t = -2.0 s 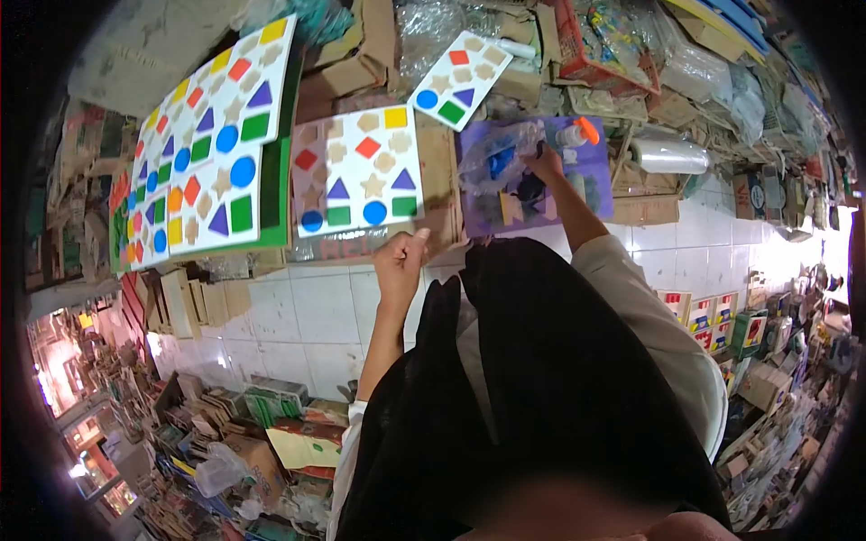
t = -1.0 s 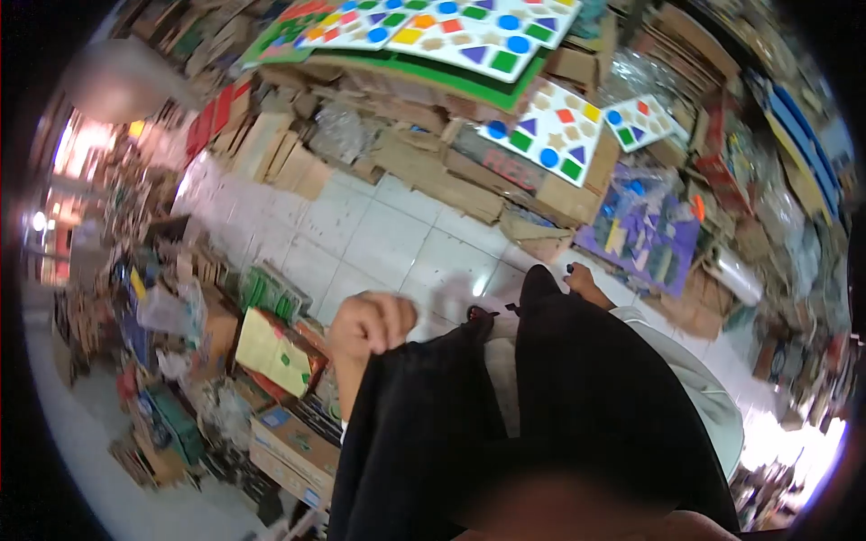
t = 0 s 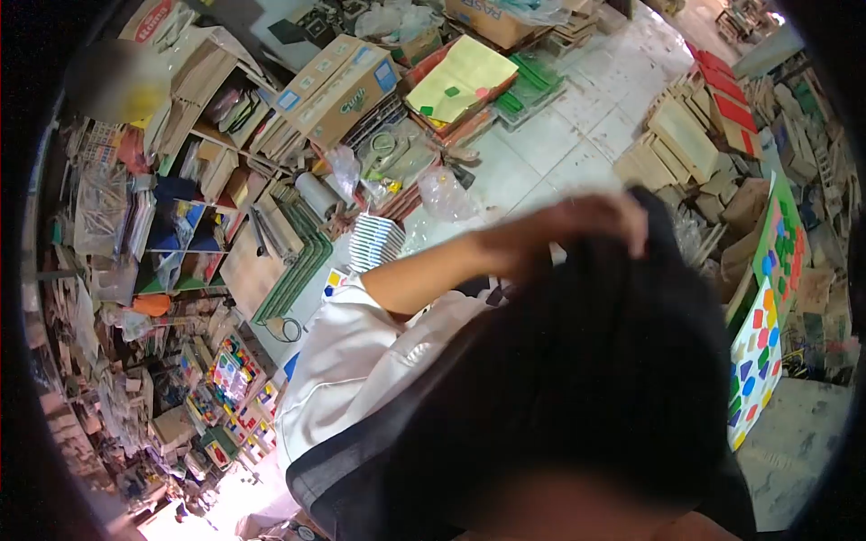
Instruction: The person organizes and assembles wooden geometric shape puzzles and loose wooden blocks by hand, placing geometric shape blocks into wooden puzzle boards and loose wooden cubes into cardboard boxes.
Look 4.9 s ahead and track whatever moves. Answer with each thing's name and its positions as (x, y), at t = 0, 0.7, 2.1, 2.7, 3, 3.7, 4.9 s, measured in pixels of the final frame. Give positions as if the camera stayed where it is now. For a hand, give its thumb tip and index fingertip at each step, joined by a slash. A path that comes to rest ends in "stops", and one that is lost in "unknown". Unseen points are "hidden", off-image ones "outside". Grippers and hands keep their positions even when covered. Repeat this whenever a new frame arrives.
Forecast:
dark blue cloth: hidden hidden (503, 84) (496, 84) (560, 118) (704, 251) (783, 229)
pink cross-shaped piece: (482, 92) (482, 92) (474, 80) (490, 74) (570, 111) (739, 232) hidden
green square piece: (426, 111) (426, 111) (428, 117) (454, 98) (440, 107) (759, 185) (799, 272)
green square piece: (452, 92) (452, 92) (452, 92) (455, 96) (441, 105) (758, 187) (801, 289)
left hand: (586, 311)/(625, 299) (507, 291)/(523, 287) (432, 114)/(421, 111) (456, 100)/(450, 90) (450, 110)/(444, 108) (748, 193)/(757, 189) (781, 242)/(776, 255)
right hand: (582, 278)/(586, 278) (530, 348)/(535, 350) (479, 91)/(481, 85) (492, 85)/(494, 80) (567, 122)/(574, 121) (725, 233)/(733, 240) (781, 229)/(792, 233)

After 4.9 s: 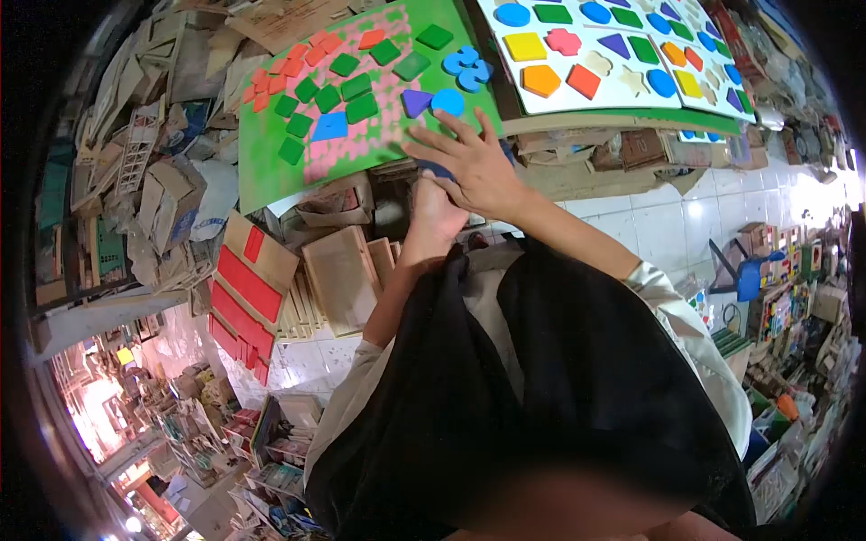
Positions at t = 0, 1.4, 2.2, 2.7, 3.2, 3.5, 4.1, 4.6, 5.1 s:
dark blue cloth: (438, 170) (622, 278) (618, 291) (664, 298) (700, 304) (677, 329) hidden hidden hidden
left hand: (435, 144)/(460, 133) outside outside outside (757, 173)/(756, 164) (682, 229)/(677, 230) unknown
right hand: (439, 173)/(412, 148) (619, 293)/(619, 296) (632, 325)/(631, 329) (643, 354)/(643, 357) (680, 319)/(678, 322) (688, 332)/(681, 337) (738, 300)/(734, 302) (775, 295)/(772, 296) (798, 280)/(797, 281)

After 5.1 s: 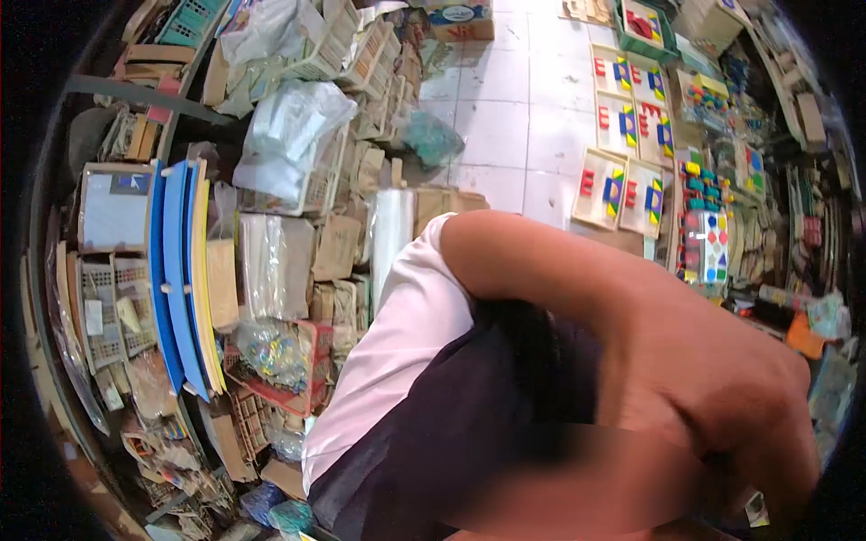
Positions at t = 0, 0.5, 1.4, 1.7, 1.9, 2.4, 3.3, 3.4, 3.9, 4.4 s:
dark blue cloth: hidden hidden (601, 2) outside outside outside outside outside outside outside
left hand: (561, 529)/(724, 499) outside unknown
right hand: (669, 304)/(669, 304) (641, 238)/(645, 245) (618, 7)/(618, 11) (609, 10)/(612, 15) outside outside outside outside outside outside

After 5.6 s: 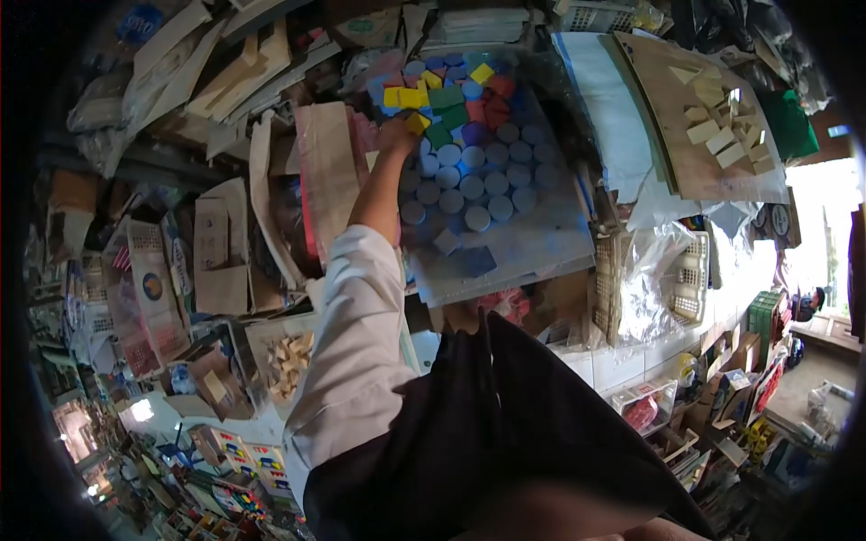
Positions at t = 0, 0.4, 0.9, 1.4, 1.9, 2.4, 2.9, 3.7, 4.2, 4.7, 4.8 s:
dark blue cloth: hidden hidden (649, 315) (570, 349) (580, 306) (557, 314) (543, 306) (639, 343) (640, 334) (640, 324) (640, 322)
yellow square block: (417, 123) (419, 120) (566, 250) (570, 302) (561, 318) (530, 310) (495, 354) (371, 335) (373, 338) stops
yellow square block: (413, 97) (413, 97) (413, 97) (413, 97) (413, 97) (413, 97) (413, 97) (413, 97) (413, 97) (413, 94) (447, 113)
left hand: (419, 128)/(410, 116) (423, 125)/(413, 114) (562, 256)/(572, 228) (556, 275)/(578, 272) (561, 306)/(567, 299) (506, 291)/(521, 285) (461, 318)/(505, 301) (382, 335)/(361, 333) (412, 128)/(411, 113) (415, 104)/(399, 72) (451, 133)/(424, 84)
right hand: (576, 428)/(585, 428) (582, 411)/(589, 411) (655, 332)/(660, 331) (586, 274)/(584, 272) (591, 264)/(586, 274) (568, 300)/(556, 293) (499, 345)/(491, 334) (608, 353)/(612, 347) (651, 419)/(658, 414) (630, 380)/(630, 386) (637, 324)/(638, 336)

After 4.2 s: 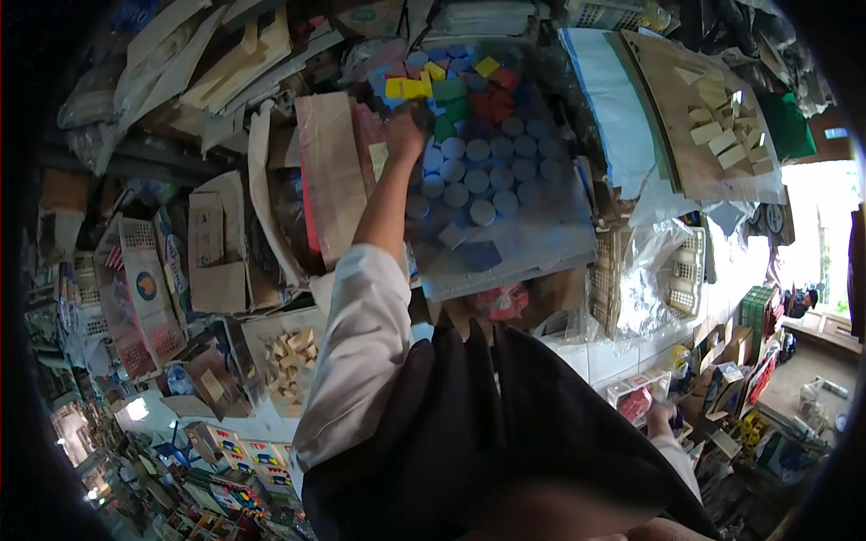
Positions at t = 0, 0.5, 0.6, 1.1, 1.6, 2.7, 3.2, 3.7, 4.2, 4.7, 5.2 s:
dark blue cloth: (639, 328) (641, 318) (641, 316) (583, 225) (556, 270) (568, 271) (525, 286) (553, 301) (584, 340) hidden hidden
yellow square block: (415, 88) (418, 86) (457, 106) (564, 264) (540, 291) (528, 344) (498, 328) (397, 362) (389, 360) stops
left hand: (417, 120)/(416, 105) (420, 96)/(405, 62) (461, 127)/(435, 76) (550, 278)/(523, 219) (546, 306)/(499, 265) (511, 334)/(523, 304) (473, 309)/(487, 305) (391, 354)/(387, 352) (337, 244)/(340, 251) (405, 92)/(382, 86) (410, 89)/(387, 80)
right hand: (649, 411)/(655, 406) (629, 373)/(629, 379) (638, 318)/(639, 330) (585, 228)/(585, 204) (555, 281)/(558, 261) (560, 272)/(552, 262) (522, 278)/(509, 285) (555, 305)/(560, 301) (573, 354)/(583, 344) (568, 402)/(576, 399) (605, 395)/(610, 397)

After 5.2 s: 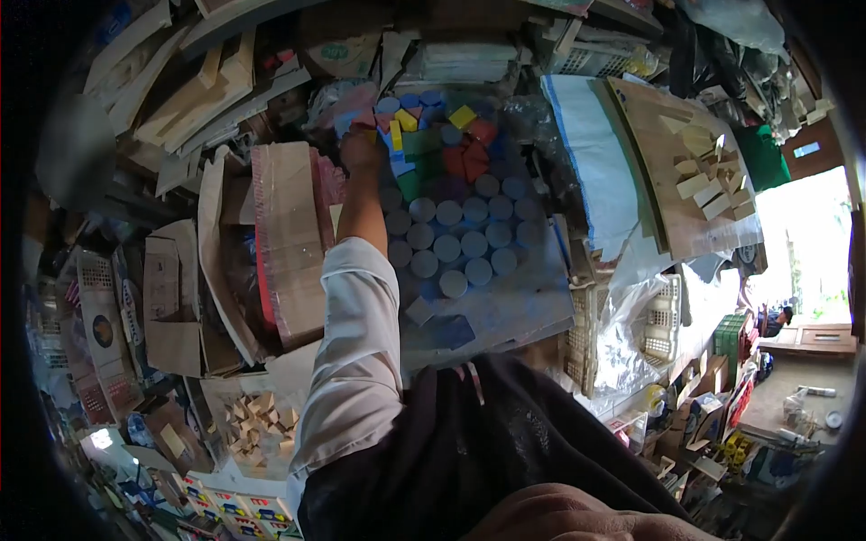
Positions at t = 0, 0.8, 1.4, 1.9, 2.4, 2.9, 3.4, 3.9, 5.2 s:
dark blue cloth: hidden (587, 351) (599, 376) (579, 389) (543, 427) (552, 395) (542, 440) (547, 412) (525, 424)
yellow square block: (368, 134) (575, 393) (549, 404) (536, 406) (516, 416) (516, 434) (503, 435) (488, 437) (511, 453)
left hand: (378, 139)/(354, 128) (570, 411)/(544, 366) (541, 394)/(560, 372) (513, 406)/(544, 386) (508, 404)/(522, 390) (522, 446)/(511, 437) (507, 438)/(502, 439) (495, 444)/(485, 444) (500, 465)/(503, 441)
right hand: (585, 456)/(591, 456) (592, 370)/(587, 343) (565, 389)/(565, 373) (588, 382)/(581, 371) (547, 435)/(542, 415) (549, 398)/(545, 380) (529, 457)/(533, 445) (543, 421)/(550, 402) (522, 430)/(510, 417)

